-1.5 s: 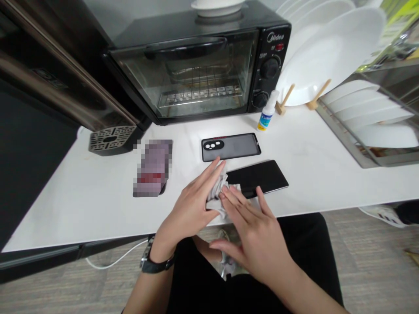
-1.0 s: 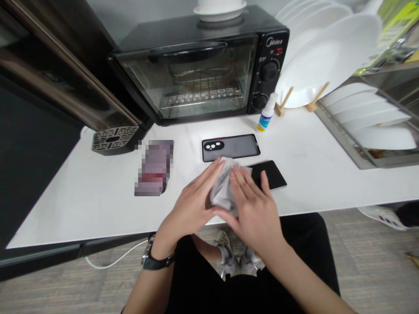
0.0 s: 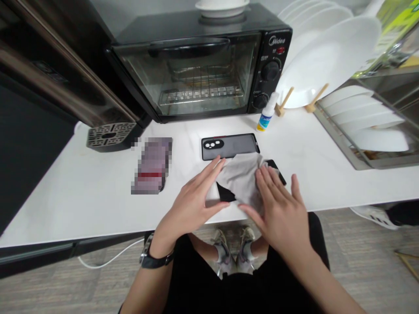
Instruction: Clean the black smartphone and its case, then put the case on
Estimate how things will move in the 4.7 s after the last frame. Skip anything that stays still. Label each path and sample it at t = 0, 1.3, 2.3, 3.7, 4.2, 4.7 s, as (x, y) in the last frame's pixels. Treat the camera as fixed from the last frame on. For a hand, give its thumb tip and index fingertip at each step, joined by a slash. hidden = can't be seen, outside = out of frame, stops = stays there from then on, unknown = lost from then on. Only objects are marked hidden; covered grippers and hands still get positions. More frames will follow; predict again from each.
grey cleaning cloth: (244, 179) (240, 184) (235, 188) (222, 189) (225, 193) (231, 187)
left hand: (226, 202)/(225, 159) (225, 201)/(225, 159) (224, 201)/(222, 158) (216, 198)/(222, 159) stops
right hand: (239, 205)/(253, 173) (231, 213)/(245, 173) (227, 221)/(237, 179) (198, 250)/(216, 186) (209, 237)/(223, 181) (219, 221)/(230, 176)

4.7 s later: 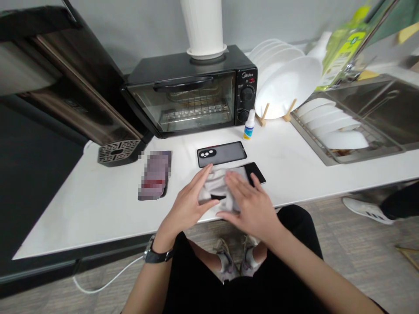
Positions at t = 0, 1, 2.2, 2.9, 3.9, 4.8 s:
grey cleaning cloth: (223, 187) (217, 194) (255, 177) (223, 186) (230, 195) (230, 201)
left hand: (214, 198)/(213, 164) (214, 197)/(214, 164) (253, 182)/(251, 153) (229, 171)/(228, 172) (214, 211)/(216, 197) (213, 224)/(223, 212)
right hand: (214, 216)/(222, 178) (205, 235)/(217, 185) (254, 176)/(252, 168) (230, 168)/(231, 167) (250, 198)/(249, 200) (255, 218)/(238, 211)

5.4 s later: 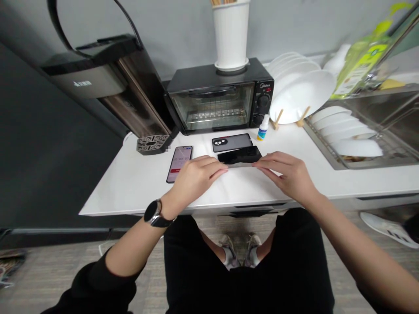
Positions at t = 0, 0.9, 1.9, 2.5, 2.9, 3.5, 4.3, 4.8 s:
grey cleaning cloth: (241, 166) (238, 188) stops
black smartphone: (240, 156) (239, 156) (260, 156) (305, 139) (251, 166) (231, 167) (236, 158) (215, 167)
translucent black phone case: (232, 142) (233, 141) (242, 136) (241, 147) (231, 166) hidden hidden hidden
left hand: (227, 172)/(226, 171) (225, 150)/(224, 136) (240, 138)/(246, 128) (232, 153)/(223, 125) (220, 135)/(232, 135) (228, 145)/(234, 140) (235, 152)/(237, 148) (220, 167)/(219, 155)
right hand: (260, 168)/(251, 167) (248, 163)/(245, 150) (260, 163)/(255, 158) (293, 144)/(300, 138) (250, 170)/(252, 170) (257, 158)/(253, 152) (238, 181)/(234, 170) (236, 196)/(243, 171)

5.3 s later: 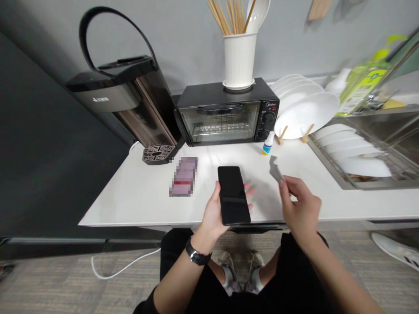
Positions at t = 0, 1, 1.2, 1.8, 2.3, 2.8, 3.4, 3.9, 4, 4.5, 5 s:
grey cleaning cloth: (276, 171) (233, 192) (243, 194) (242, 203) stops
black smartphone: (234, 195) (236, 168) (233, 164) (236, 167) stops
small spray bottle: (268, 144) (268, 144) (268, 144) (268, 144) (268, 144) (264, 150) (261, 158) stops
left hand: (219, 181)/(240, 179) (225, 161)/(244, 166) (226, 151)/(229, 151) (230, 161)/(228, 155) (233, 236)/(245, 213) (235, 185)/(238, 172) (230, 201)/(222, 173) (179, 189)/(184, 182) (173, 190)/(176, 183) (176, 191)/(179, 185) (176, 191)/(180, 185)
right hand: (277, 183)/(274, 178) (240, 210)/(233, 191) (257, 199)/(243, 190) (247, 212)/(235, 206) (259, 214)/(252, 209) (259, 155)/(261, 148) (259, 205)/(254, 199) (284, 183)/(278, 184) (290, 177)/(284, 181) (291, 175)/(287, 180) (289, 174)/(305, 191)

